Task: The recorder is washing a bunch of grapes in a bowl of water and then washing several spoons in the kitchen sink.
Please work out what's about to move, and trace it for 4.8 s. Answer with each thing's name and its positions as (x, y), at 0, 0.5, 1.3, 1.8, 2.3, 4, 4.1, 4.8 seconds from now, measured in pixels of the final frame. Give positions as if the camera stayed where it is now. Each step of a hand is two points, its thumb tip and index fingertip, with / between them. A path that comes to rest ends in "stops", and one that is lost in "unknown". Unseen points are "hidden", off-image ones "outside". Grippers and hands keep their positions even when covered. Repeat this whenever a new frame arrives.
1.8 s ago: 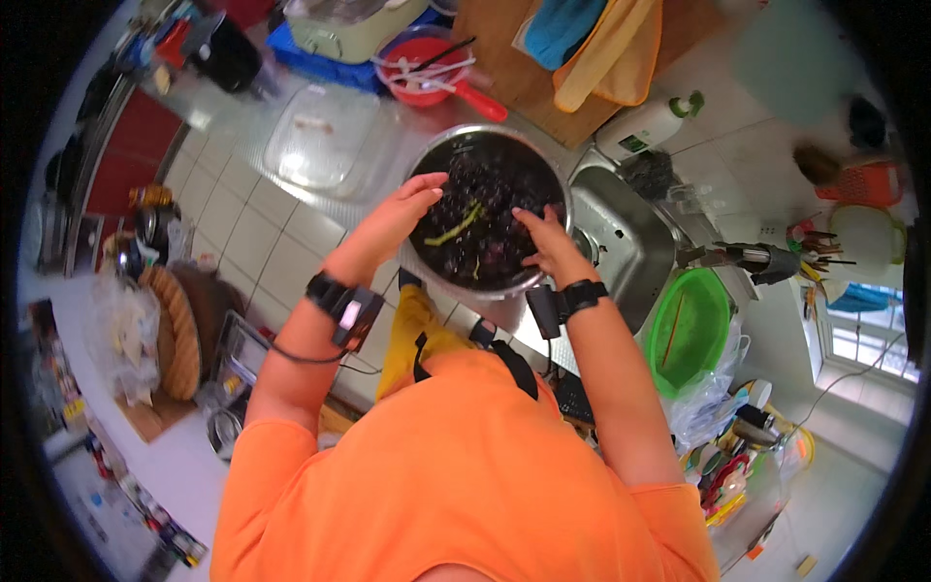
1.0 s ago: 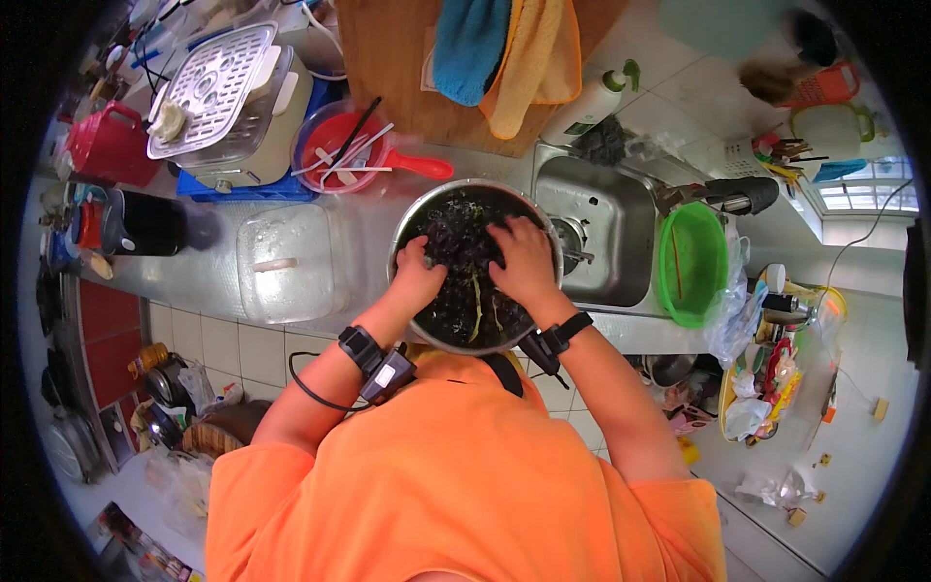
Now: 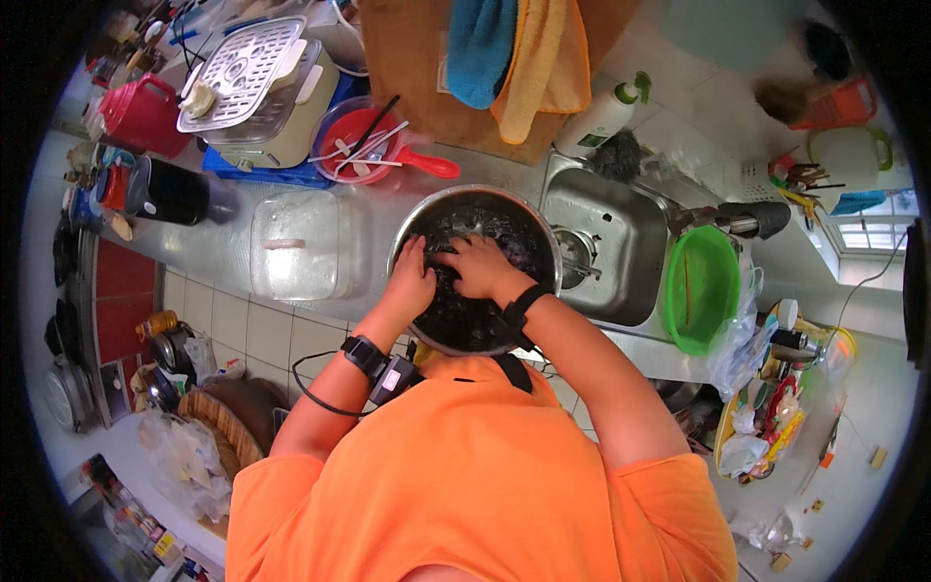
bunch of dark purple grapes: (463, 288) (465, 281) (456, 286) (465, 268) (479, 278) (462, 288) (462, 288) (485, 274)
left hand: (426, 269)/(420, 238) (438, 250)/(433, 233) (426, 232)/(432, 227) (452, 265)/(445, 247) (446, 257)/(438, 241) (439, 289)/(430, 260) (439, 288)/(429, 259) (450, 284)/(453, 250)
right hand: (460, 283)/(443, 255) (481, 266)/(479, 252) (447, 272)/(450, 260) (464, 243)/(480, 215) (498, 239)/(517, 211) (486, 281)/(473, 253) (488, 280)/(476, 253) (512, 244)/(526, 213)

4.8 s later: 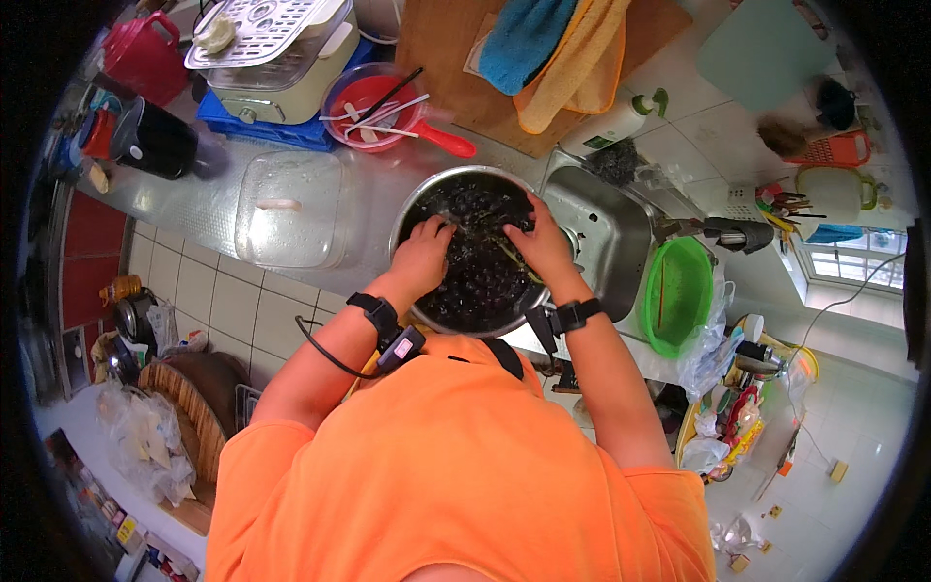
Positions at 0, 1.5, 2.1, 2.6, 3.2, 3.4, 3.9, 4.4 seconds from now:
bunch of dark purple grapes: (479, 258) (463, 269) (464, 268) (461, 253) stops
left hand: (442, 264)/(449, 231) (433, 308)/(436, 284) (438, 303)/(432, 269) (428, 271)/(427, 233) (434, 283)/(441, 242) (437, 289)/(444, 248) (449, 280)/(432, 244) (441, 287)/(450, 251)
right hand: (508, 230)/(524, 202) (488, 250)/(487, 249) (494, 239)/(494, 238) (496, 252)/(491, 246) (476, 281)/(464, 251) (486, 279)/(472, 254) (490, 274)/(496, 243) (488, 289)/(471, 272)

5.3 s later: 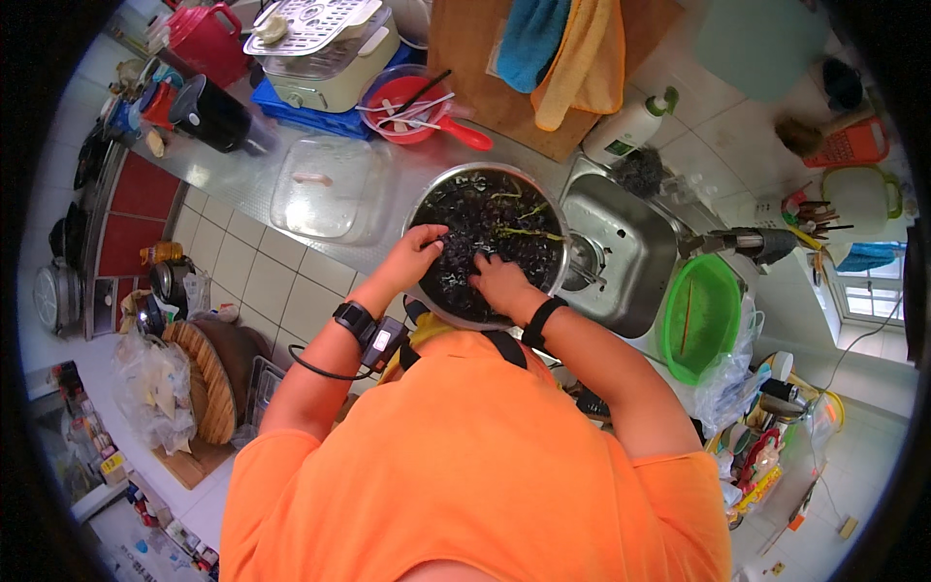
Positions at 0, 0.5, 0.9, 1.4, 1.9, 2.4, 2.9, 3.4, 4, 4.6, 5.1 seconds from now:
left hand: (441, 249)/(447, 233) (434, 235)/(442, 228) (483, 316)/(487, 292) (448, 300)/(446, 276) (466, 289)/(469, 269) (475, 265)/(462, 264) (458, 272)/(451, 253) (457, 230)/(443, 227) (465, 197)/(462, 203) (455, 237)/(457, 219) (472, 200)/(467, 202)
right hand: (485, 297)/(472, 285) (487, 295)/(478, 279) (527, 267)/(520, 242) (520, 298)/(525, 283) (508, 289)/(501, 271) (494, 261)/(495, 262) (528, 249)/(524, 241) (492, 251)/(497, 236) (521, 211)/(516, 214) (520, 242)/(526, 230) (489, 221)/(498, 206)

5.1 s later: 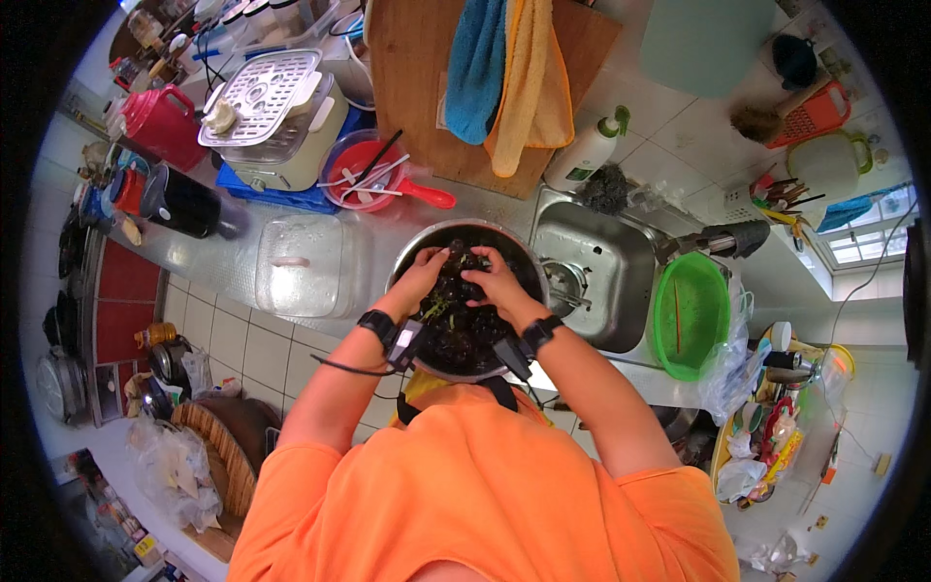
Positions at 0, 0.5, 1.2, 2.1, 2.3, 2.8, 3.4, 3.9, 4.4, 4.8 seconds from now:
bunch of dark purple grapes: (458, 291) (460, 293) (466, 299) (460, 298) (453, 292) (468, 304) (458, 308) (450, 292) (463, 300) (440, 290)
left hand: (447, 255)/(442, 256) (434, 258)/(434, 273) (430, 286)/(420, 287) (429, 285)/(424, 273) (431, 261)/(430, 266) (431, 281)/(433, 273) (445, 277)/(449, 270) (428, 264)/(429, 267) (431, 286)/(436, 272) (413, 249)/(428, 266)
right hand: (466, 273)/(473, 255) (482, 268)/(501, 265) (496, 284)/(514, 283) (481, 285)/(488, 246) (454, 292)/(460, 254) (497, 291)/(497, 270) (460, 290)/(461, 282) (460, 258)/(471, 249) (493, 281)/(499, 263) (439, 271)/(452, 257)

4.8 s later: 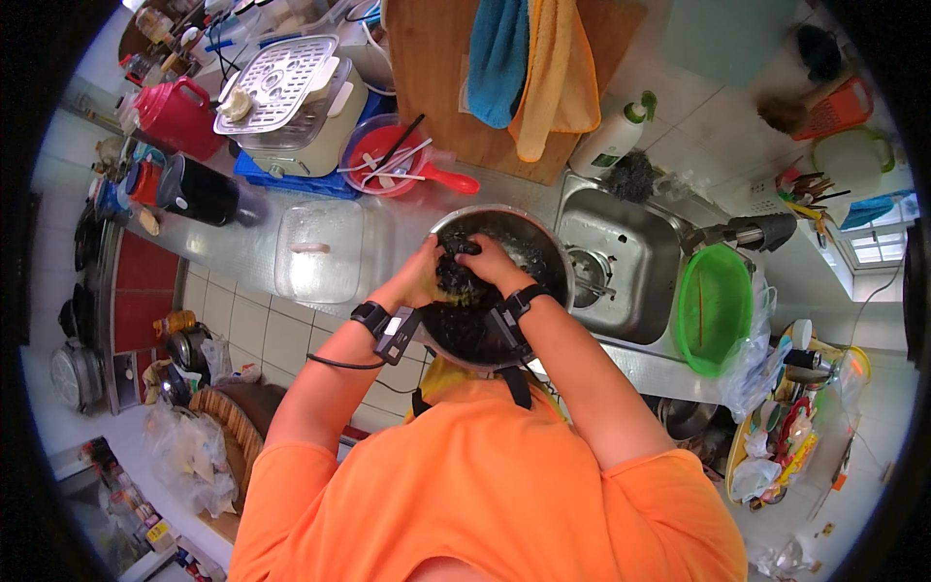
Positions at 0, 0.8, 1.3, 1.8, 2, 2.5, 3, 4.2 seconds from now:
bunch of dark purple grapes: (461, 276) (454, 301) (471, 288) (489, 292) (474, 285) (489, 285) (478, 285) (482, 299)
left hand: (434, 235)/(449, 252) (420, 265)/(442, 273) (456, 298)/(436, 288) (459, 278)/(447, 278) (452, 263)/(455, 270) (474, 261)/(464, 244) (468, 334)/(482, 309) (452, 290)/(468, 289)
right hand: (460, 258)/(473, 243) (459, 288)/(456, 271) (462, 263)/(477, 239) (513, 273)/(507, 247) (489, 281)/(486, 238) (515, 268)/(514, 241) (498, 312)/(475, 297) (530, 277)/(523, 253)

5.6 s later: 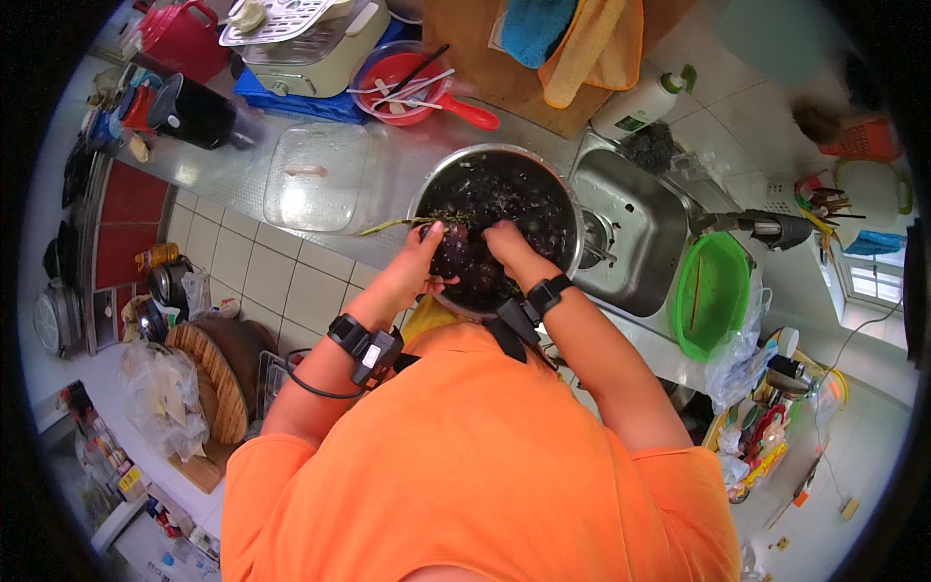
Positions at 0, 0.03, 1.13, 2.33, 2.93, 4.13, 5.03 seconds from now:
bunch of dark purple grapes: (457, 252) (456, 251) (504, 229) (513, 219) (511, 222) (497, 236) (497, 222)
left hand: (438, 223)/(444, 233) (439, 225)/(441, 233) (497, 195)/(511, 206) (510, 208)/(495, 189) (507, 208)/(506, 193) (495, 195)/(511, 202) (472, 192)/(497, 202)
right hand: (482, 236)/(481, 237) (481, 234)/(481, 236) (515, 206)/(509, 178) (528, 194)/(520, 184) (522, 198)/(517, 183) (511, 217)/(500, 214) (498, 220)/(519, 177)

